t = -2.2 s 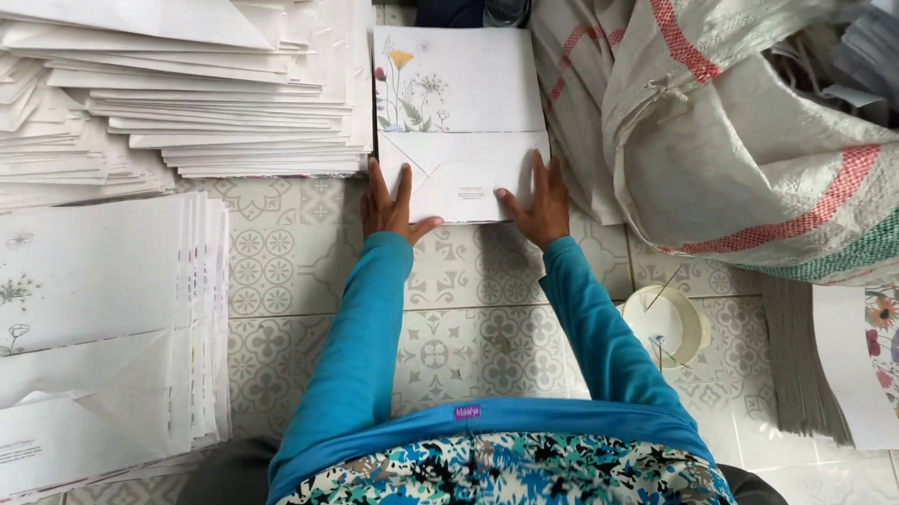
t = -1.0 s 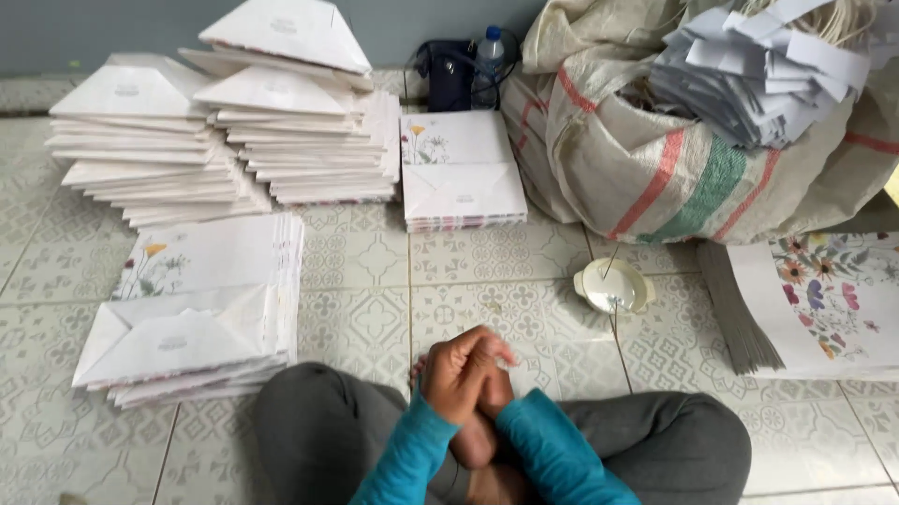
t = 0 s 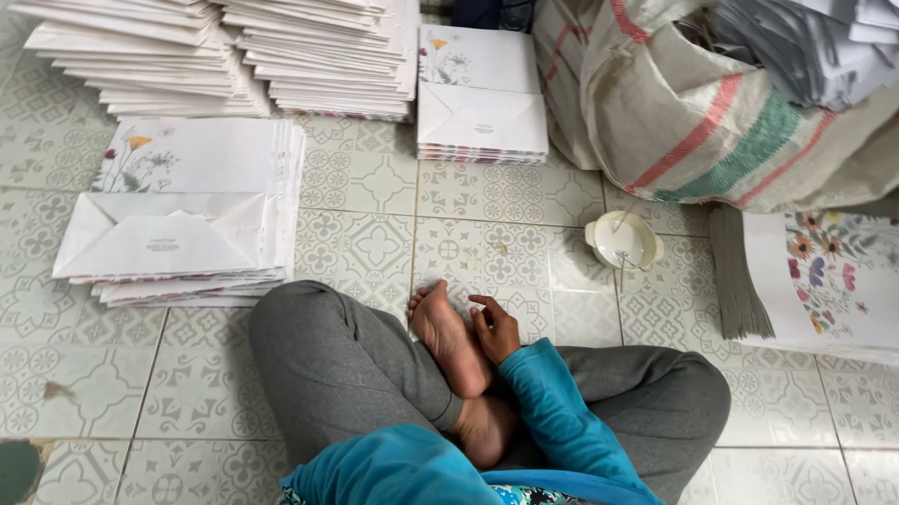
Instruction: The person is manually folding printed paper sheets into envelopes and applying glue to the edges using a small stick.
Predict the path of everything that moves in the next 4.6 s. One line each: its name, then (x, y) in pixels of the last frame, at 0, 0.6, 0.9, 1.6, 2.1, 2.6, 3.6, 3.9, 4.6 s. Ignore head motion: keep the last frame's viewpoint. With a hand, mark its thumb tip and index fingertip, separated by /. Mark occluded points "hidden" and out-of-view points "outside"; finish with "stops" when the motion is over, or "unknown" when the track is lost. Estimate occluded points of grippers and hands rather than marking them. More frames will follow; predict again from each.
white floral paper bag: (171, 199) (171, 199) (204, 215) (184, 221) (472, 177) (485, 260) (491, 256) stops
left hand: outside (269, 294)/(302, 291) (259, 303)/(291, 291) (264, 315)/(285, 301) (363, 262)/(352, 250) (459, 333)/(454, 320) (457, 313)/(457, 304) (466, 317)/(462, 312) (498, 355)/(483, 326)
right hand: (475, 311)/(470, 300) (321, 249)/(317, 237) (259, 240)/(254, 211) (247, 210)/(231, 200) (557, 208)/(561, 192) (545, 280)/(543, 263) (501, 337)/(501, 333) (477, 390)/(490, 359) (529, 291)/(529, 266)

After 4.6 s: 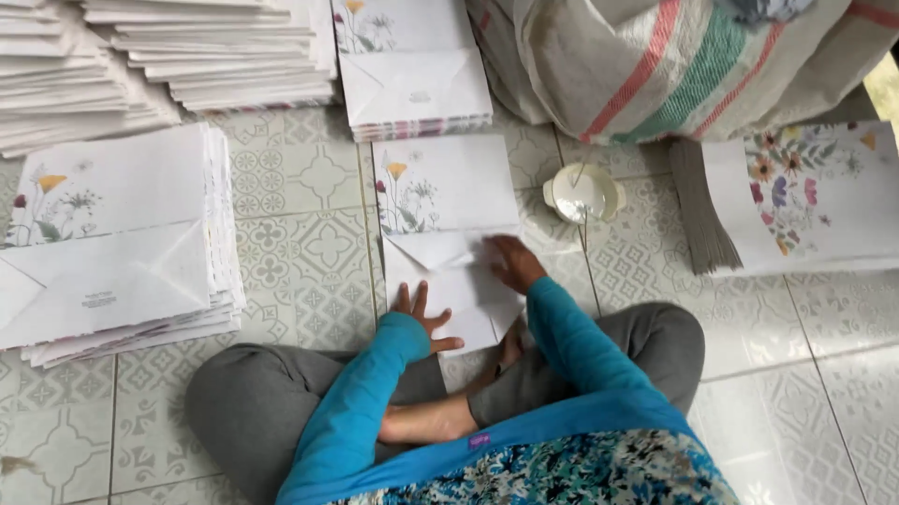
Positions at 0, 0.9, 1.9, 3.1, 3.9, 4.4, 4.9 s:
thin glue stick with blue tip: (586, 233) (586, 233) (586, 233) (586, 233) (585, 219) (604, 206) (579, 227)
left hand: (464, 345)/(447, 312) (440, 278)/(442, 271) (432, 301)/(436, 286) (456, 244)/(431, 212) (444, 254)/(431, 228) stops
right hand: (490, 266)/(487, 238) (483, 268)/(484, 265) (493, 243)/(489, 204) (436, 215)/(420, 186) (589, 237)/(580, 208) (607, 207)/(605, 198) (581, 232)/(570, 220)

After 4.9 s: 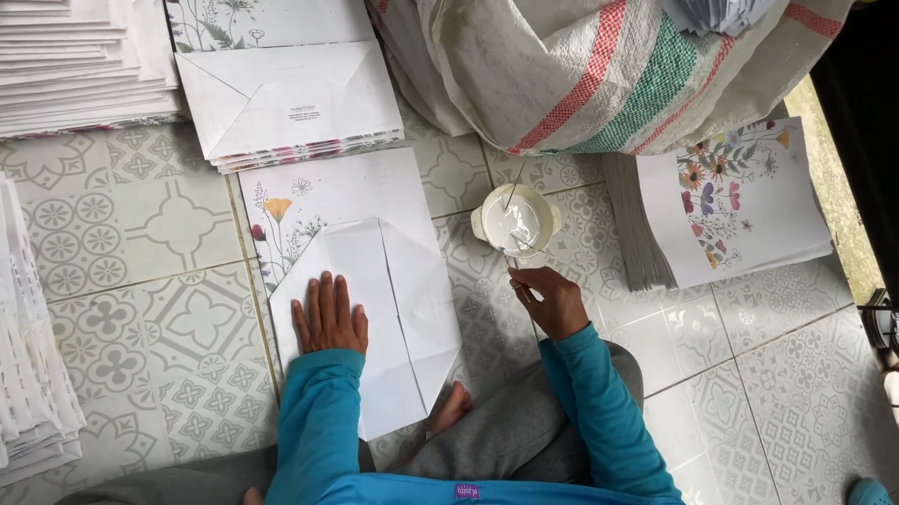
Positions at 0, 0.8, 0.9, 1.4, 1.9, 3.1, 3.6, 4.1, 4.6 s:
thin glue stick with blue tip: (518, 274) (527, 270) (519, 268) (338, 277) (337, 266) (343, 267) (346, 254) (362, 230) (429, 233)
right hand: (521, 282)/(510, 271) (529, 279)/(527, 269) (522, 276)/(520, 268) (334, 284)/(332, 278) (335, 272)/(330, 270) (339, 272)/(331, 272) (348, 263)/(341, 258) (365, 243)/(359, 241) (432, 238)/(427, 230)

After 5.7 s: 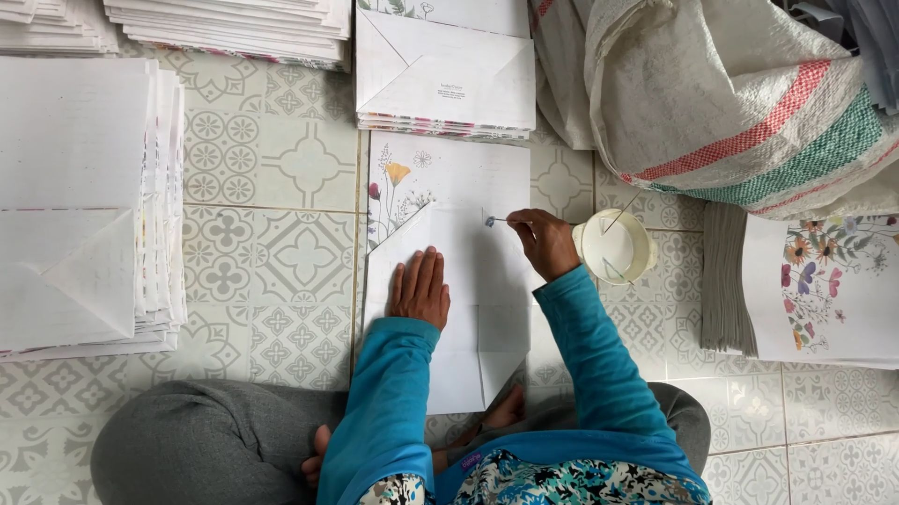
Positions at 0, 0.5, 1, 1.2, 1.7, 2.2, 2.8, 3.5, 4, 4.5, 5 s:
thin glue stick with blue tip: (515, 222) (555, 265) (648, 298) (645, 295) (633, 295) (541, 364) (543, 364) (532, 364) (537, 364) (518, 396) (510, 399)
left hand: (447, 285)/(440, 254) (448, 286)/(442, 255) (451, 282)/(440, 249) (463, 295)/(454, 265) (475, 376)/(483, 344) (484, 366)/(484, 341) (477, 369)/(485, 338) (476, 364)/(486, 339) stops
right hand: (516, 222)/(510, 218) (563, 267)/(557, 261) (668, 315)/(659, 305) (646, 295)/(644, 286) (641, 302)/(637, 292) (556, 367)/(552, 359) (547, 363)/(543, 357) (540, 364)/(535, 358) (546, 363)/(541, 357) (520, 395)/(513, 389) (515, 398)/(508, 394)

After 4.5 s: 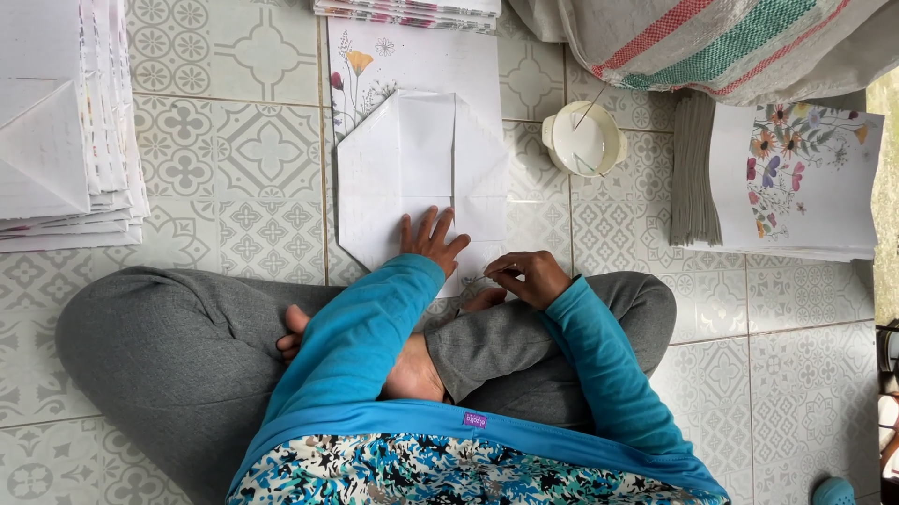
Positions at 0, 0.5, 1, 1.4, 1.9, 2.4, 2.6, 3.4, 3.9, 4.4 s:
thin glue stick with blue tip: (494, 275) (487, 279) (478, 286) (433, 289) (453, 290) (460, 293) (459, 283) (406, 280) (388, 257) (399, 261)
left hand: (451, 261)/(463, 239) (450, 258)/(464, 238) (374, 264)/(385, 232) (371, 268)/(380, 232) (374, 268)/(382, 232) (369, 263)/(381, 232) (365, 255)/(383, 235) (364, 243)/(390, 228) stops
right hand: (497, 274)/(490, 268) (492, 278)/(485, 274) (480, 282)/(471, 278) (433, 287)/(422, 287) (449, 288)/(440, 289) (465, 293)/(458, 294) (470, 282)/(460, 283) (419, 281)/(408, 282) (400, 252)/(393, 251) (409, 257)/(403, 255)

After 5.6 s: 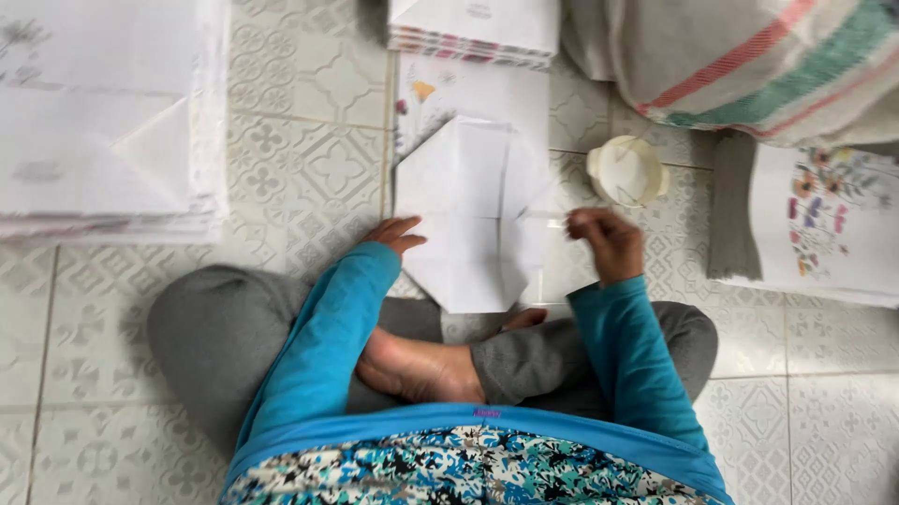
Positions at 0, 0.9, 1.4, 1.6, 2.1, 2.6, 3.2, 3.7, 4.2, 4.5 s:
white floral paper bag: (471, 180) (480, 197) (479, 192) (474, 189) (471, 186) (468, 183) (466, 181) (468, 166) (471, 165) (473, 158)
thin glue stick with blue tip: (555, 216) (679, 218) stops
left hand: (401, 250)/(423, 238) (413, 193)/(409, 164) (408, 194)/(425, 176) (408, 204)/(433, 189) (445, 208)/(447, 182) (449, 221)/(449, 182) (448, 223)/(472, 201) (448, 225)/(468, 208) (429, 239)/(458, 196) (430, 242)/(448, 212)
right hand: (577, 217)/(576, 215) (553, 206)/(565, 149) (549, 206)/(534, 177) (552, 212)/(525, 196) (495, 223)/(487, 187) (492, 224)/(496, 181) (539, 233)/(523, 226) (533, 313)/(514, 268) (460, 266)/(453, 229) (449, 257)/(455, 218)

